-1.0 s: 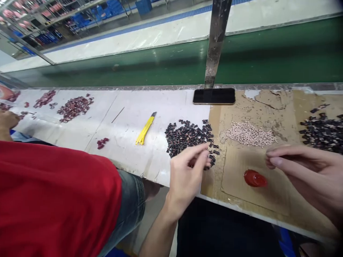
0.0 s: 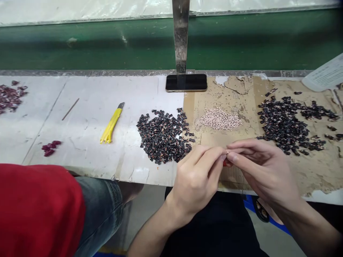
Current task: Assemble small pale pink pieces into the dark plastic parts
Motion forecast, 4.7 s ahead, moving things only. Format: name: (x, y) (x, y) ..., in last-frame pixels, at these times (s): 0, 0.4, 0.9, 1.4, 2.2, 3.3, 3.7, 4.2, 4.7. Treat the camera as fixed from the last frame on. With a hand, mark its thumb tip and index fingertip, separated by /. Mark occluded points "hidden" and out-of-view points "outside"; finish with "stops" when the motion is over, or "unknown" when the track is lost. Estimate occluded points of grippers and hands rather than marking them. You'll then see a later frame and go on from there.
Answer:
small dark plastic part: hidden hidden (209, 159) (214, 160) (234, 170) hidden hidden hidden hidden
small pale pink piece: (227, 151) (231, 160) (234, 163) (239, 165) (237, 170) hidden hidden hidden hidden
left hand: (222, 156)/(229, 155) (226, 160)/(231, 162) (208, 162)/(215, 155) (213, 163)/(215, 158) (230, 172)/(234, 164) (171, 141)/(175, 138) (165, 133)/(167, 131) (181, 140)/(181, 134) (237, 142)/(242, 138)
right hand: (225, 158)/(226, 149) (231, 161)/(231, 158) (239, 166)/(236, 163) (241, 166)/(239, 165) (237, 173)/(237, 171) (275, 126)/(275, 126) (215, 121)/(210, 120) (221, 118)/(217, 118) (242, 129)/(241, 127)

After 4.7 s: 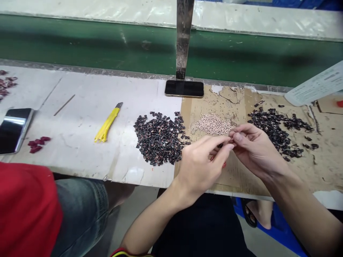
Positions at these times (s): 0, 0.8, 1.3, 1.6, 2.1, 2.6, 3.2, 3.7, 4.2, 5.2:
small dark plastic part: hidden hidden hidden hidden hidden (223, 169) (223, 170) (232, 171) hidden hidden
small pale pink piece: hidden (223, 153) (226, 162) (226, 166) (225, 167) (230, 170) (227, 170) hidden hidden hidden
left hand: (229, 145)/(233, 142) (218, 155)/(225, 157) (219, 163)/(224, 164) (194, 161)/(200, 152) (195, 162)/(201, 156) (222, 171)/(222, 160) (224, 170)/(218, 163) (247, 177)/(227, 162) (167, 139)/(173, 138) (178, 143)/(180, 141)
right hand: (233, 134)/(232, 132) (225, 155)/(225, 154) (228, 163)/(229, 165) (229, 167)/(229, 167) (228, 168)/(227, 168) (231, 170)/(231, 172) (226, 172)/(226, 170) (232, 177)/(236, 175) (265, 144)/(265, 140) (216, 125)/(209, 128)

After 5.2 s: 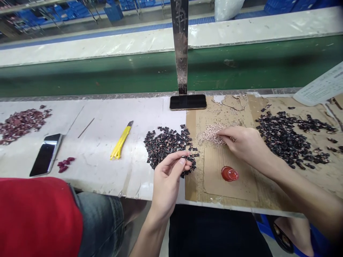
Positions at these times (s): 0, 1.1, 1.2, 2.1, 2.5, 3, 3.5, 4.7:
small dark plastic part: (186, 158) hidden hidden hidden hidden (215, 172) (199, 166) (237, 185)
small pale pink piece: hidden (238, 152) (236, 153) (238, 162) (239, 166) (251, 177) (236, 178) (241, 186)
left hand: (186, 158)/(188, 155) (232, 161)/(239, 156) (231, 160)/(237, 156) (232, 165)/(239, 167) (233, 170)/(239, 171) (221, 176)/(222, 172) (198, 171)/(203, 164) (240, 186)/(236, 180)
right hand: (223, 135)/(215, 138) (239, 153)/(236, 147) (238, 155)/(235, 147) (236, 164)/(234, 164) (238, 168)/(239, 167) (251, 180)/(248, 179) (240, 182)/(235, 179) (242, 187)/(241, 187)

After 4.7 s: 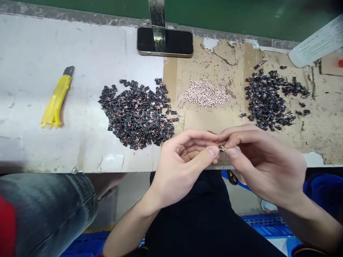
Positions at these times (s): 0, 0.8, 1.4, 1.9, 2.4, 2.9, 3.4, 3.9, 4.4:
small dark plastic part: hidden hidden hidden (176, 112) (167, 113) hidden hidden hidden (194, 137)
small pale pink piece: hidden hidden hidden hidden hidden (233, 114) (225, 126) (228, 144) (218, 142)
left hand: (225, 149)/(221, 143) (234, 144)/(220, 140) (176, 121)/(179, 118) (170, 115)/(174, 113) (167, 111)/(169, 109) (223, 126)/(239, 120) (229, 127)/(224, 137) (242, 156)/(228, 150) (195, 137)/(199, 131)
right hand: (224, 150)/(226, 150) (223, 150)/(234, 145) (257, 110)/(254, 109) (206, 98)/(200, 99) (207, 93)/(201, 97) (233, 117)/(234, 111) (224, 130)/(228, 128) (226, 144)/(226, 147) (222, 142)/(221, 143)

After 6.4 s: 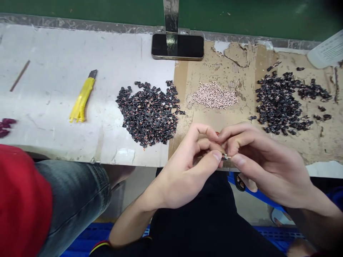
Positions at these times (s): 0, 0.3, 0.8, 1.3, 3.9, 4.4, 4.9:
small dark plastic part: (224, 156) (225, 156) (243, 152) (245, 153) hidden hidden hidden
small pale pink piece: (229, 157) (228, 157) (246, 151) (246, 152) hidden hidden hidden
left hand: (222, 151)/(217, 144) (221, 151)/(218, 146) (240, 156)/(219, 141) (246, 155)/(223, 147) (177, 107)/(183, 103) (178, 116)/(184, 116) (180, 113)/(189, 113)
right hand: (230, 156)/(229, 160) (230, 155)/(230, 160) (237, 159)/(246, 146) (243, 161)/(258, 150) unknown

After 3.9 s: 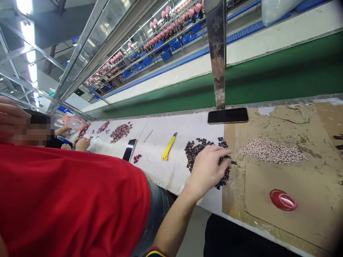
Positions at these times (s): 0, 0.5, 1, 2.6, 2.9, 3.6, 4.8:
small pale pink piece: hidden hidden hidden (276, 168) (273, 171) (268, 177) (295, 208)
left hand: (227, 159)/(232, 156) (229, 165)/(235, 165) (230, 163)/(239, 164) (271, 176)/(275, 171) (267, 177)/(276, 179) (262, 179)/(269, 182) (242, 191)/(245, 184)

